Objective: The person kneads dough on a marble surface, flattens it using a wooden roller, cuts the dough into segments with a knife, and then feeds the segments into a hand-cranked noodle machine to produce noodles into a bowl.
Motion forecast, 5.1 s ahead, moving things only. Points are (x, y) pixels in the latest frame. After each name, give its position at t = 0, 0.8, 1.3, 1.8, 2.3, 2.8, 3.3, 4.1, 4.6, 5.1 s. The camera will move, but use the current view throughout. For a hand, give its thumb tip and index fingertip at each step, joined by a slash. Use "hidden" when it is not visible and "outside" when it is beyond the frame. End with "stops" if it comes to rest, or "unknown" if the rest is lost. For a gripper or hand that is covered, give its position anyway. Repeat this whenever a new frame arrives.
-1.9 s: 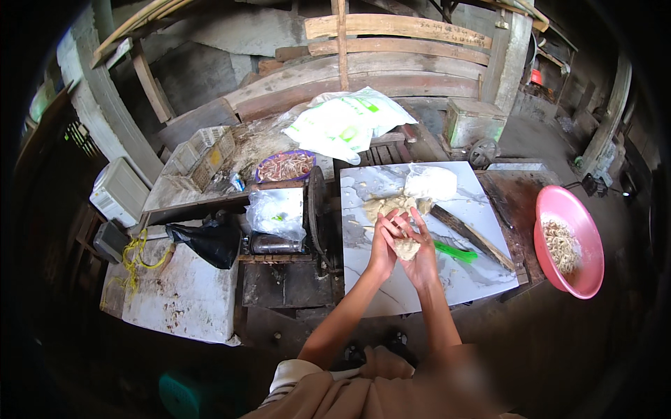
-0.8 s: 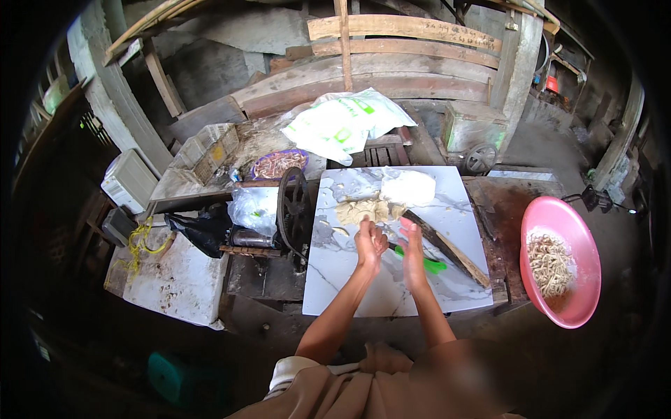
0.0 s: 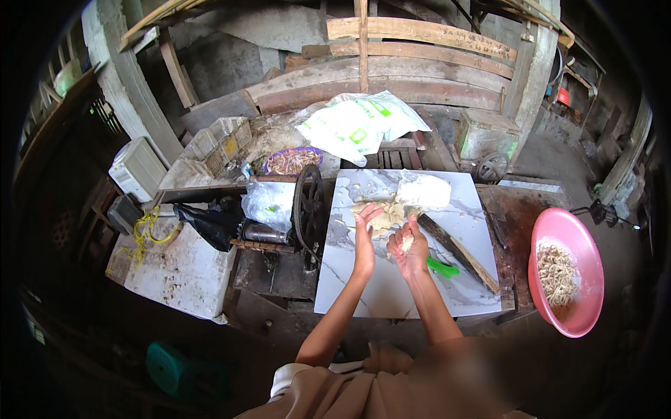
small pale dough ball: (407, 242) (388, 262) hidden hidden hidden hidden hidden hidden (390, 262) (385, 266)
left hand: (354, 214)/(372, 203) (371, 223)/(389, 218) (380, 218)/(387, 214) (378, 210)/(389, 204) (382, 218)/(395, 212) (381, 223)/(398, 212) (378, 229)/(395, 218) (385, 281)/(386, 263) (389, 276)/(384, 259) (394, 269)/(389, 261)
right hand: (414, 216)/(407, 238) (396, 240)/(391, 231) (392, 240)/(388, 216) (394, 233)/(397, 206) (390, 243)/(388, 215) (394, 242)/(390, 215) (382, 245)/(379, 223) (390, 274)/(392, 263) (394, 247)/(393, 248) (408, 241)/(407, 239)

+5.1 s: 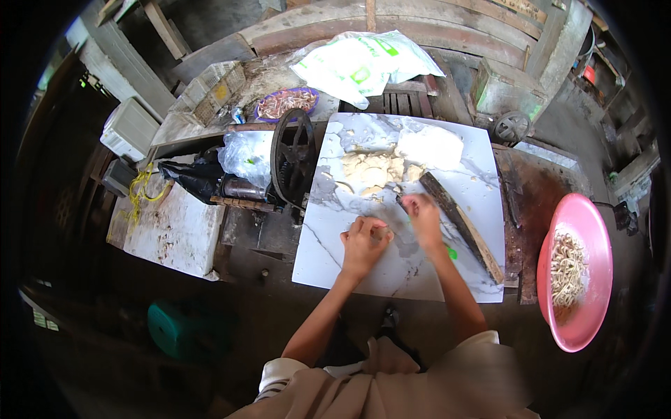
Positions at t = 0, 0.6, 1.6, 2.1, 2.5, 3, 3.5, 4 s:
green-handled knife: (447, 247) (430, 233) (430, 226) (495, 204) (507, 218) (496, 204) stops
rough wooden rolling stick: (463, 225) (463, 225) (463, 225) (463, 225) (463, 225) (459, 230) (434, 253) (429, 256)
left hand: (388, 234)/(383, 224) (366, 207)/(354, 197) (424, 233)/(432, 217) (485, 211)/(486, 193) (472, 199)/(473, 179) (384, 245)/(390, 223) (380, 232)/(379, 221) (385, 228)/(364, 201)
right hand: (408, 201)/(407, 200) (376, 203)/(382, 194) (424, 235)/(430, 221) (485, 213)/(492, 198) (471, 206)/(481, 191) (429, 213)/(439, 192) (414, 231)/(431, 211) (403, 224)/(424, 214)

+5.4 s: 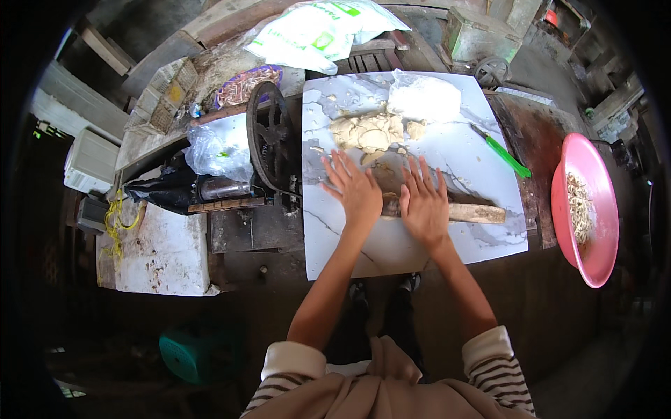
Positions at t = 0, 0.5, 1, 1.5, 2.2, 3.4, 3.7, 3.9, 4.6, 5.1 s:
rough wooden rolling stick: (430, 209) (426, 191) (424, 194) (421, 196) (420, 199) (423, 190) (424, 195) (426, 189) (418, 198) (418, 182)
left hand: (366, 171)/(341, 152) (359, 160)/(331, 142) (357, 168)/(331, 152) (355, 172)/(329, 154) (357, 160)/(331, 141) (356, 165)/(336, 141) (357, 172)/(336, 149) (358, 159)/(335, 140) (359, 172)/(340, 152) (355, 147)/(334, 130)
right hand: (404, 190)/(407, 171) (405, 167)/(417, 132) (400, 169)/(414, 135) (394, 176)/(409, 140) (391, 167)/(411, 141) (405, 162)/(422, 133) (402, 171)/(420, 140) (401, 155)/(421, 129) (402, 173)/(413, 154) (404, 151)/(409, 151)

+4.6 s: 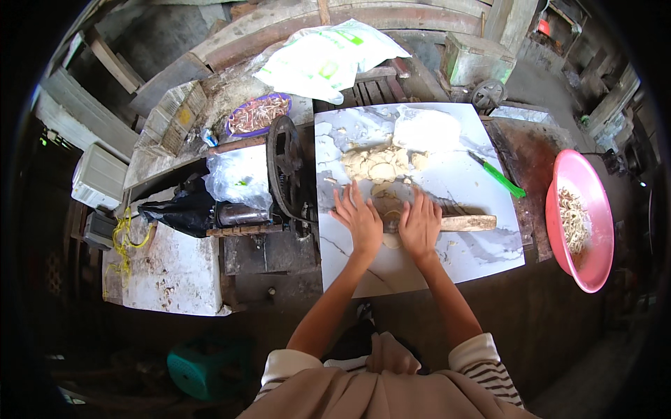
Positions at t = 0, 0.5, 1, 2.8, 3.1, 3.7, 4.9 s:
rough wooden rolling stick: (425, 224) (423, 209) (426, 212) (420, 225) (415, 213) (417, 219) (436, 247)
left hand: (370, 200)/(352, 182) (365, 176)/(346, 160) (366, 185)/(347, 163) (360, 228)/(351, 223) (350, 195)/(342, 191) (356, 202)/(346, 197) (370, 220)/(375, 216)
right hand: (409, 201)/(419, 183) (410, 179)/(415, 179) (410, 183)/(419, 179) (383, 212)/(393, 201) (375, 179)/(388, 162) (377, 188)/(390, 168) (412, 226)/(417, 227)

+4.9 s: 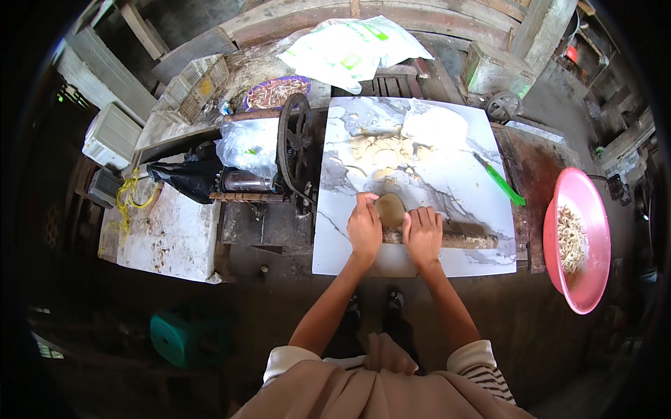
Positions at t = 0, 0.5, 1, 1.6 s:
rough wooden rolling stick: (428, 238) (429, 236) (435, 225) (435, 216)
left hand: (368, 203)/(373, 199) (372, 211)/(372, 212) (383, 198)/(375, 189) (379, 187)/(363, 176)
right hand: (407, 214)/(412, 216) (405, 244)/(408, 223) (405, 218)/(417, 202) (404, 201)/(416, 175)

